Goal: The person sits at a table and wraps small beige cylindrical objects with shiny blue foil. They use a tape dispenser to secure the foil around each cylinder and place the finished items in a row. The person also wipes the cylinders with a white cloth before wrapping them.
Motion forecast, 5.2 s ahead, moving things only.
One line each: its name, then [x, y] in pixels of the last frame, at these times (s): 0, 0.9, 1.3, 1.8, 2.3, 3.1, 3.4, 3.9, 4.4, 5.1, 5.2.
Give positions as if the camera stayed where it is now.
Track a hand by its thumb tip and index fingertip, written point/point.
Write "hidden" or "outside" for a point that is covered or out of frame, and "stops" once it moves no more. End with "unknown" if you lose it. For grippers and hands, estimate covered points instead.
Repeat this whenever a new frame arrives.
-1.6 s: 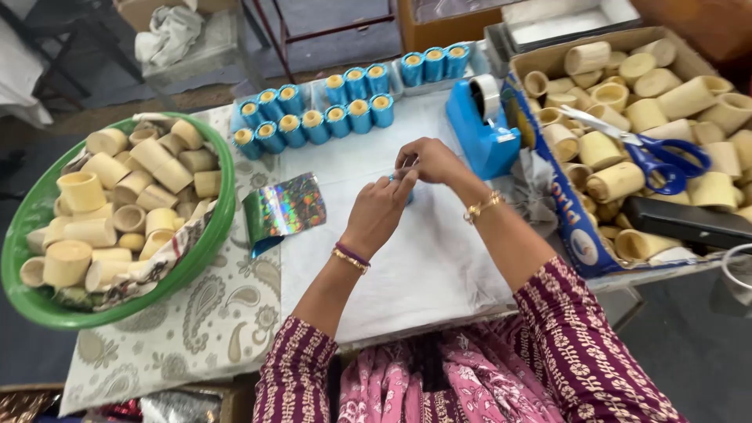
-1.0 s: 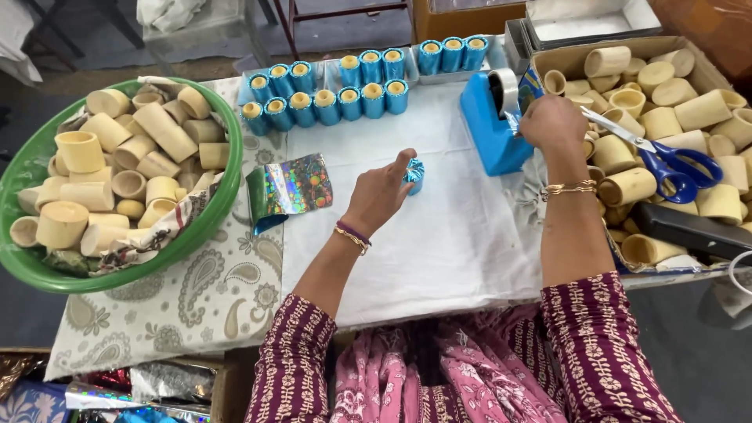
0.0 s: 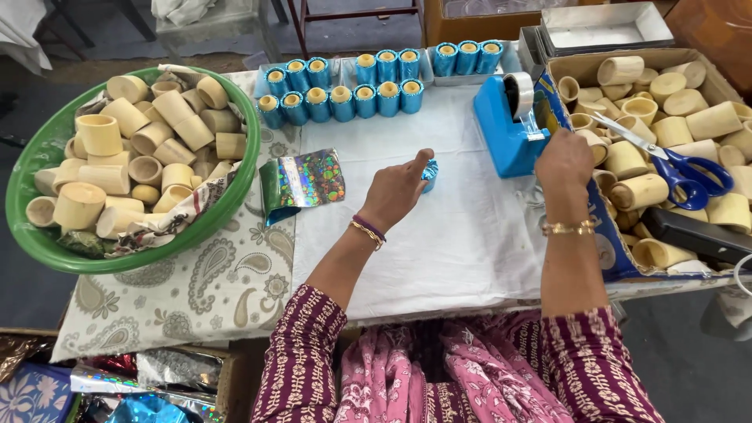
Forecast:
blue foil-wrapped cylinder: [428, 175] [433, 172] [434, 175] [430, 175] [426, 174] [424, 177] [421, 175] [417, 171] [424, 191] stops
strip of clear tape: [532, 127] [432, 159] [431, 162] hidden hidden hidden hidden hidden hidden hidden hidden
left hand: [427, 183]/[429, 153] [422, 199]/[431, 149] [421, 206]/[439, 157] [425, 205]/[441, 161] [432, 207]/[451, 177] [433, 204]/[452, 179] [435, 182]/[433, 155] [420, 191]/[414, 158] [395, 181]/[398, 143] [431, 182]/[434, 174] [429, 180]/[434, 176]
right hand: [551, 152]/[562, 145] [433, 156]/[432, 156] [430, 167]/[425, 159] [424, 168]/[435, 139] [424, 171]/[419, 165] [414, 169]/[416, 166] [416, 169]/[419, 163] [436, 138]/[423, 140] [439, 209]/[418, 161] [495, 161]/[495, 122] [555, 116]/[558, 90]

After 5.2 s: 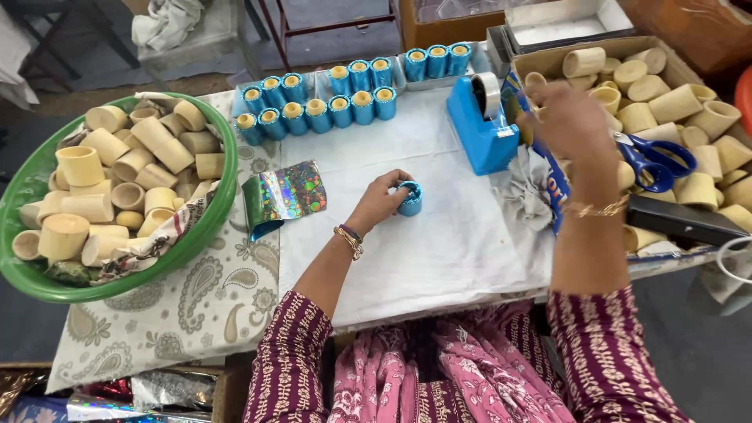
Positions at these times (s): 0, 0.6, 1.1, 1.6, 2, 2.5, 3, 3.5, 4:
blue foil-wrapped cylinder: [409, 199] [403, 191] [402, 188] [400, 185] [409, 179] [412, 188] stops
small wooden peg: hidden hidden hidden hidden [602, 191] [418, 174] [414, 177] [409, 175] hidden
beige wooden cylinder: [623, 176] [623, 176] [645, 132] [641, 111] stops
left hand: [407, 190]/[412, 186] [401, 169]/[391, 160] [405, 172]/[398, 156] [414, 191]/[399, 149] [411, 197]/[406, 166] [408, 183]/[409, 161] [415, 182]/[412, 163] [407, 182]/[412, 164] [409, 182]/[415, 175]
right hand: [522, 120]/[523, 94] [595, 175]/[594, 157] [630, 145]/[649, 124] [604, 199]/[592, 185] [601, 205]/[582, 183] [418, 191]/[410, 167] [416, 177]/[407, 167] [413, 193]/[408, 162] [413, 196]/[402, 165]

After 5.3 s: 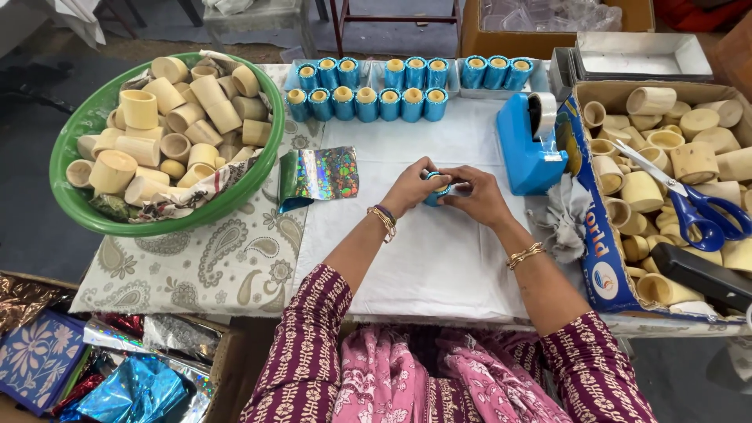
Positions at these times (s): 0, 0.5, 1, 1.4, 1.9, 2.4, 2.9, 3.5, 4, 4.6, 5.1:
blue foil-wrapped cylinder: [435, 190] [434, 190] [449, 155] [455, 103] [457, 110] stops
small wooden peg: [438, 182] [436, 184] [450, 150] [457, 95] [460, 101] stops
holographic foil sheet: [318, 175] [318, 175] [318, 175] [318, 175] [311, 181] [303, 174] [281, 190] stops
white wiping cloth: [563, 217] [563, 217] [563, 217] [563, 217] [563, 217] [563, 217] [563, 217] [563, 217] [568, 203] [462, 164] [437, 146]
hollow beige wooden cylinder: [651, 101] [651, 101] [651, 101] [651, 101] [651, 101] [651, 101] [665, 99] [622, 52] [430, 177] [438, 164] hidden
left hand: [448, 179]/[435, 178] [444, 188]/[445, 178] [428, 172]/[415, 152] [428, 170]/[419, 157] [385, 171]/[374, 153] [331, 186]/[321, 162] [455, 193]/[453, 178] [455, 200]/[450, 161] [451, 193]/[430, 174] [423, 147]/[433, 167] [430, 159]/[436, 156]
right hand: [440, 203]/[438, 172] [437, 205]/[438, 176] [446, 168]/[453, 140] [448, 109]/[461, 92] [443, 159]/[454, 136] [626, 208]/[616, 197] [622, 111]/[662, 92] [627, 54]/[648, 47] [529, 228]/[543, 220] [453, 174]/[452, 166] [444, 147]/[438, 153]

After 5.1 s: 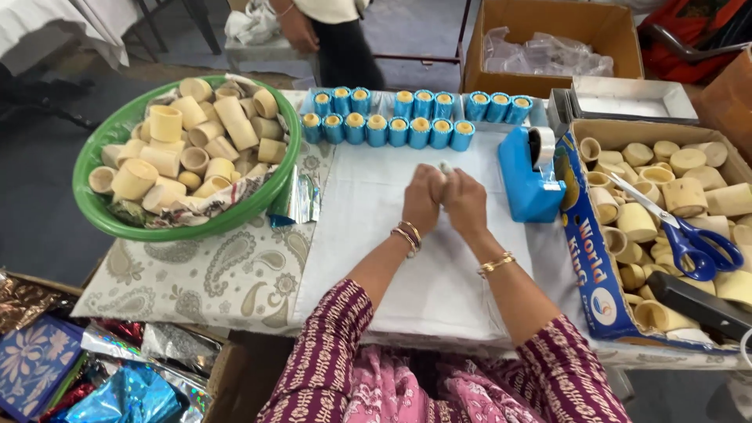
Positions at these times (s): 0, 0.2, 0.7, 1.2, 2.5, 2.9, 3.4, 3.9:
white wiping cloth: [447, 173] [430, 170] [427, 171] [423, 175] [472, 179] [458, 176] [443, 187] [448, 182]
left hand: [440, 183]/[445, 181] [424, 177]/[432, 184] [425, 176]/[435, 184] [421, 175]/[427, 185] [463, 199]/[462, 182] [434, 178]/[438, 176] [425, 174]/[428, 178] [429, 174]/[432, 177]
right hand: [454, 173]/[447, 179] [432, 183]/[432, 178] [429, 185]/[430, 176] [426, 187]/[428, 181] [466, 173]/[464, 173] [452, 179]/[450, 177] [438, 190]/[443, 171] [448, 189]/[445, 176]

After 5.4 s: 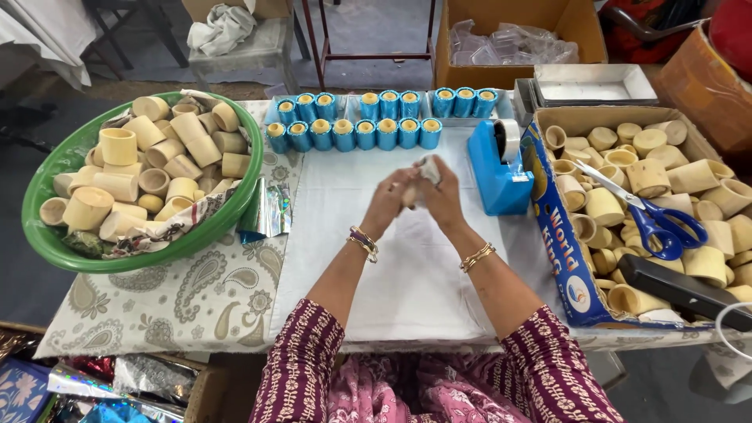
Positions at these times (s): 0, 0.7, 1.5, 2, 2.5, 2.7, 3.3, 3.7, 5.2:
white wiping cloth: [429, 172] [420, 169] [436, 182] [442, 172] [411, 199] [456, 164] [455, 165] [443, 170] [434, 205]
hollow beige wooden cylinder: [411, 194] [411, 186] [411, 175] [413, 195] hidden hidden hidden [414, 187] [429, 179]
left hand: [399, 174]/[412, 174] [408, 177]/[413, 182] [429, 181]/[412, 169] [405, 169]/[422, 180] [393, 172]/[407, 184] [436, 189]/[433, 178] [432, 190]/[430, 177] [409, 180]/[418, 183] [433, 193]/[431, 181]
right hand: [417, 176]/[416, 167] [415, 181]/[416, 164] [431, 167]/[428, 179] [414, 167]/[425, 174] [396, 189]/[400, 178] [431, 162]/[432, 166] [429, 162]/[431, 165] [413, 173]/[420, 165] [434, 168]/[418, 173]

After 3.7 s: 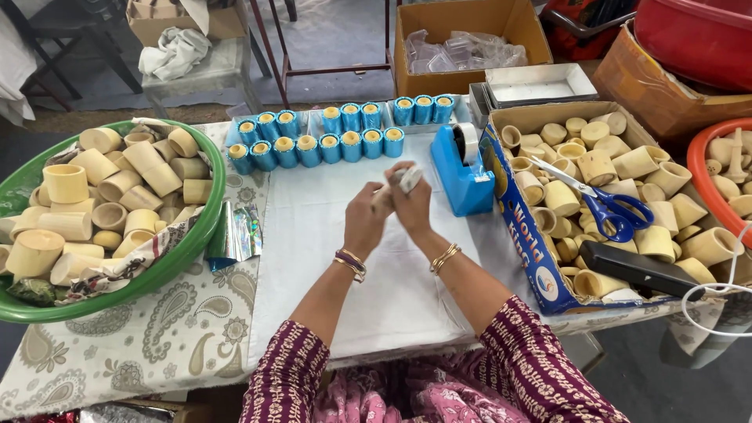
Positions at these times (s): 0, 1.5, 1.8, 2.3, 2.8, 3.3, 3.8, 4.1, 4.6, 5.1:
white wiping cloth: [409, 179] [403, 214] [410, 187] [391, 197] [418, 173] [397, 191] [402, 182] [394, 207] [440, 170] [397, 181]
hollow beige wooden cylinder: [382, 197] [395, 188] [373, 188] [377, 199] [397, 198] [379, 190] [391, 195] [398, 197] [411, 201] [391, 190]
left hand: [377, 191]/[386, 192] [400, 201]/[398, 190] [383, 189]/[367, 180] [377, 186]/[373, 171] [429, 233]/[439, 229] [381, 187]/[380, 184] [392, 189]/[392, 188] [376, 190]/[386, 196] [420, 211]/[416, 195] [395, 201]/[391, 199]
right hand: [380, 183]/[386, 175] [400, 177]/[385, 183] [393, 178]/[400, 177] [384, 190]/[384, 183] [399, 171]/[408, 175] [391, 182]/[393, 178] [391, 177]/[392, 177] [379, 207]/[381, 191] [433, 155]/[430, 161] [403, 172]/[391, 176]

